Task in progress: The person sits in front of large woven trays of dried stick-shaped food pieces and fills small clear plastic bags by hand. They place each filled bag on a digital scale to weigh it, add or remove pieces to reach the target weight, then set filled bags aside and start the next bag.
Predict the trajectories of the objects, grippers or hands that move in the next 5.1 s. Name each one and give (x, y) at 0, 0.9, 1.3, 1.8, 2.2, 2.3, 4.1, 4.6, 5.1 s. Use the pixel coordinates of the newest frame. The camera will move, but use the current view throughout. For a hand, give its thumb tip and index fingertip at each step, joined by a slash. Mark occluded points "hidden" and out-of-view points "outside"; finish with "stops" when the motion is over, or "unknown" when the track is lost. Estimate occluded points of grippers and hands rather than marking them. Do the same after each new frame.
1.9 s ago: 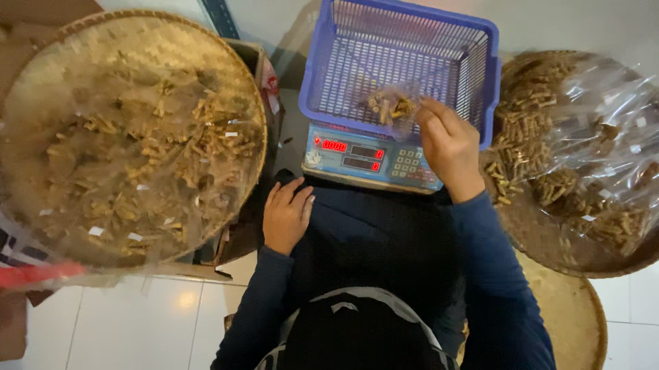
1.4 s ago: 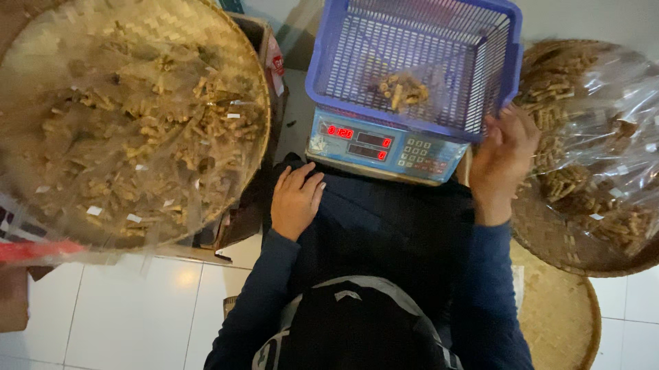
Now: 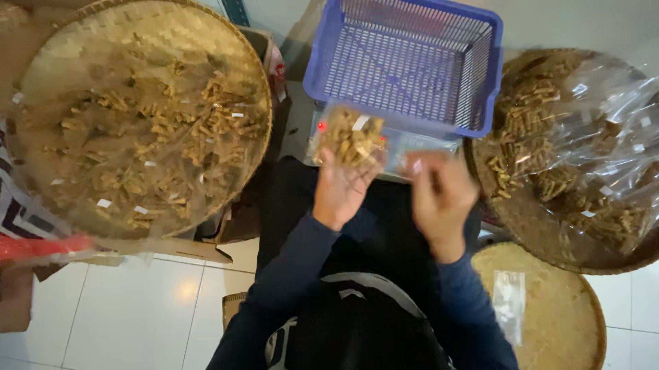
clear bag of stick snacks: (352, 138) (353, 146) (402, 45) (372, 90) (396, 91) (396, 91) hidden hidden hidden
clear bag of stick snacks: (615, 223) (615, 223) (615, 223) (615, 223) (615, 223) (615, 223) (615, 223) (615, 223) (625, 209)
left hand: (327, 145)/(359, 127) (331, 149)/(359, 135) (388, 93)/(431, 99) (326, 185)/(347, 182) (319, 203)/(338, 198) (327, 211)/(344, 208) (134, 41)/(127, 32) (149, 102)/(138, 89) (310, 189)/(314, 182)
right hand: (418, 161)/(417, 162) (415, 166)/(402, 147) (445, 17)/(433, 7) (408, 105)/(388, 87) (511, 139)/(511, 130) (526, 175)/(527, 170) (494, 198)/(506, 193) (603, 214)/(611, 203) (623, 165)/(633, 173)

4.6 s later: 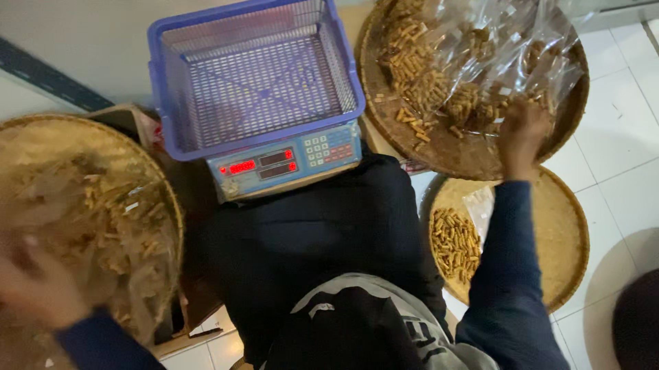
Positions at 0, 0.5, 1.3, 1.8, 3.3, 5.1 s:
clear bag of stick snacks: (499, 111) (517, 109) (464, 42) (241, 99) (250, 121) hidden
left hand: (31, 247)/(12, 240) (249, 232)/(248, 224) (258, 233)/(256, 225) (258, 238)/(255, 231) (273, 231)/(270, 223) unknown
right hand: (513, 112)/(514, 100) (508, 61)/(520, 63) (552, 24)/(547, 20) (275, 66)/(277, 65) (291, 124)/(264, 107) (399, 139)/(398, 136)

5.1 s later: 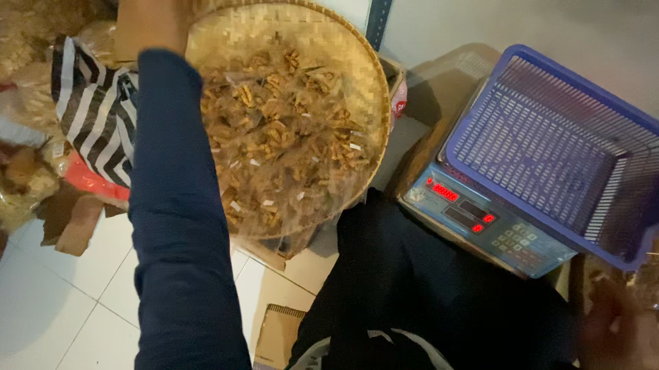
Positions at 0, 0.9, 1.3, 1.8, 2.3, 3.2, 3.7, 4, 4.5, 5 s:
clear bag of stick snacks: outside outside outside outside outside (541, 187) (533, 185) (533, 185) (535, 182) (595, 174)
right hand: (603, 307)/(605, 303) (622, 351)/(631, 351) outside outside outside (536, 225)/(541, 219) (657, 311)/outside outside (573, 211)/(581, 199) outside

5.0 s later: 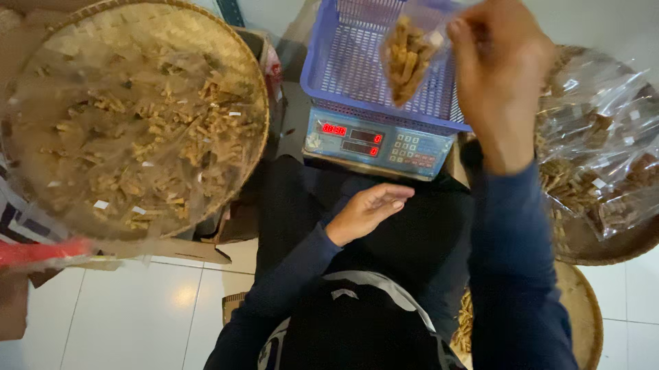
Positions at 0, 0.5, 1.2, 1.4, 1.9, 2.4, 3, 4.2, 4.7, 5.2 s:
clear bag of stick snacks: (408, 57) (329, 163) (341, 172) (341, 175) (412, 104) (366, 82) (392, 90) (392, 91) (393, 82) (383, 127)
left hand: (399, 205)/(410, 192) (312, 166)/(338, 150) (336, 184)/(347, 168) (332, 182)/(349, 167) (376, 212)/(385, 195) (306, 193)/(309, 183) (317, 197)/(319, 187) (333, 201)/(337, 193) (351, 136)/(380, 129) (366, 126)/(381, 117)
right hand: (463, 38)/(465, 36) (402, 206)/(396, 198) (381, 204)/(379, 178) (387, 196)/(383, 178) (439, 85)/(431, 73) (407, 86)/(403, 80) (533, 142)/(534, 141) (420, 115)/(417, 101) (445, 91)/(437, 80) (404, 174)/(411, 155)

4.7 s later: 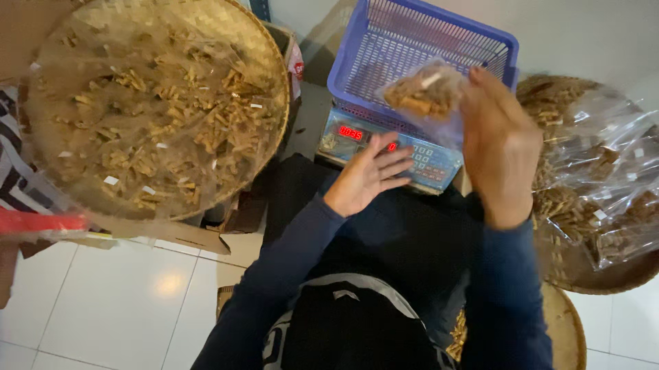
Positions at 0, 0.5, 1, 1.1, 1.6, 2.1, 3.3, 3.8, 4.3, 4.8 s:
clear bag of stick snacks: (422, 92) (402, 136) (409, 119) (414, 115) (419, 105) (419, 102) (419, 102) (419, 102) (407, 98) (406, 98)
left hand: (371, 141)/(398, 137) (387, 133)/(401, 125) (393, 112)/(412, 111) (396, 105)/(416, 107) (397, 68)/(417, 97) (336, 113)/(338, 101) (407, 203)/(409, 184) (494, 135)/(505, 118) (473, 113)/(472, 106) (479, 107)/(477, 107)
right hand: (473, 107)/(468, 96) (419, 184)/(430, 166) (440, 155)/(446, 145) (453, 144)/(459, 139) (448, 95)/(455, 97) (480, 135)/(489, 133) (477, 200)/(487, 194) (461, 196)/(466, 193) (451, 192)/(455, 188) (451, 191)/(455, 187)

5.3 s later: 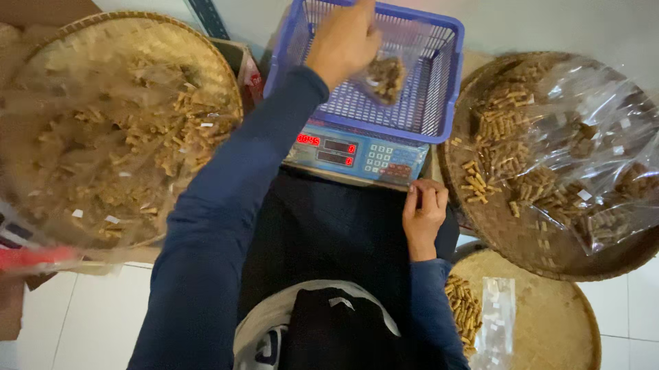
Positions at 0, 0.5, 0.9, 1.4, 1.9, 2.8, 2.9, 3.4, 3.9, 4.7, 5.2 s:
clear bag of stick snacks: (384, 78) (378, 99) (380, 95) hidden hidden hidden hidden hidden hidden hidden hidden
clear bag of stick snacks: (564, 198) (564, 198) (564, 198) (564, 198) (564, 198) (564, 198) (564, 198) (569, 204) (566, 198) (589, 154) (395, 65)
left hand: (377, 32)/(367, 26) (360, 101)/(351, 89) (367, 77)/(362, 72) unknown
right hand: (414, 185)/(416, 183) (415, 187)/(417, 184) (417, 188)/(419, 185) (429, 186)/(431, 184) (419, 184)/(420, 184) (441, 183)/(444, 181) (490, 187)/(496, 183) (623, 171)/(645, 153) (606, 174)/(618, 173) outside (421, 58)/(428, 59)

